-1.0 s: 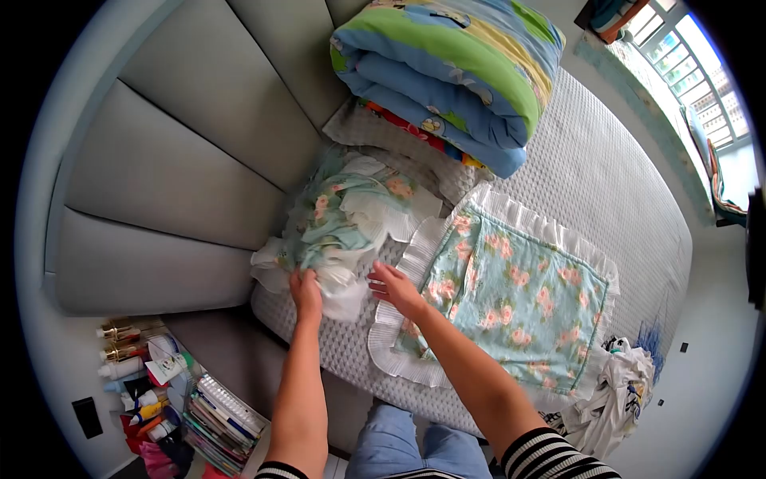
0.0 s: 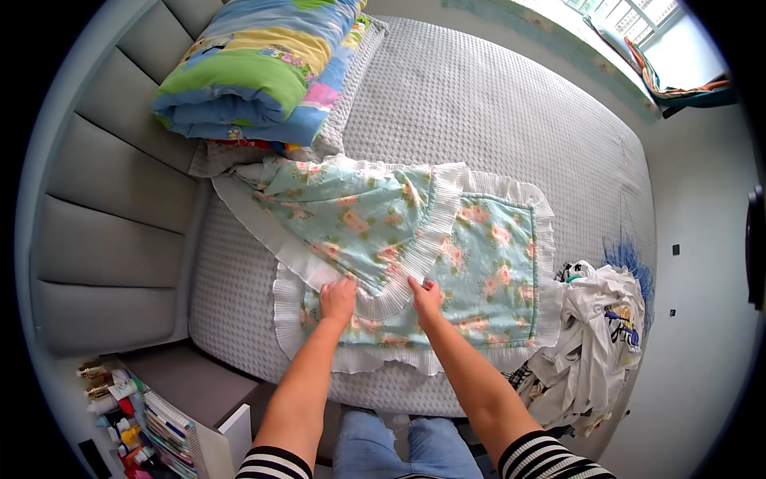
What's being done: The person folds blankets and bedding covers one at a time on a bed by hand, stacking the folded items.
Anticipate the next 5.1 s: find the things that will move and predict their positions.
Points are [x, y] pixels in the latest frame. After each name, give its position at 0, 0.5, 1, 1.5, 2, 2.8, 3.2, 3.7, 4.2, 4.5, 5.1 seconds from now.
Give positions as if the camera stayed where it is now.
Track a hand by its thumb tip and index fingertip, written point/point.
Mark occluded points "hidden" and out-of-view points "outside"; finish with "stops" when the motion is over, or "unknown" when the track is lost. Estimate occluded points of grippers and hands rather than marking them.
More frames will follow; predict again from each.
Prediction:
floral pillowcase with white ruffle: [353, 225] [402, 224] [430, 249] [447, 268] [457, 244] [408, 240] [407, 256] [407, 248] [393, 246] [409, 255] [457, 264]
floral pillowcase with white ruffle: [449, 278] [449, 278] [449, 278] hidden hidden hidden hidden hidden hidden hidden [468, 279]
left hand: [356, 290]/[351, 291] [403, 296]/[402, 274] [433, 317]/[446, 310] [388, 238]/[374, 215] [404, 226]/[399, 191] [312, 301]/[304, 298] [335, 299]/[334, 286] [310, 237]/[296, 210] [282, 231]/[276, 231] [302, 293]/[301, 286] [411, 274]/[389, 263]
right hand: [407, 278]/[423, 279] [464, 277]/[456, 263] [538, 302]/[537, 294] [504, 242]/[513, 223] [537, 241]/[559, 220] [394, 317]/[381, 304] [316, 264]/[329, 239] [388, 242]/[385, 235] [305, 271]/[323, 246] [299, 279]/[318, 263] [496, 284]/[511, 262]

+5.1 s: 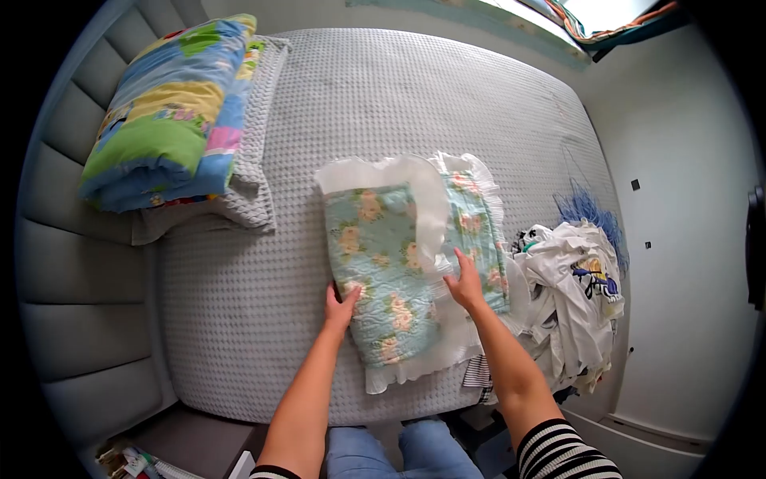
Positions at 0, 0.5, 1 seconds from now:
floral pillowcase with white ruffle: [401, 266] [361, 285] [414, 266]
left hand: [357, 288]/[336, 282] [341, 307]/[329, 300] [399, 285]/[370, 278]
right hand: [447, 274]/[456, 249] [387, 318]/[376, 305] [465, 299]/[477, 282]

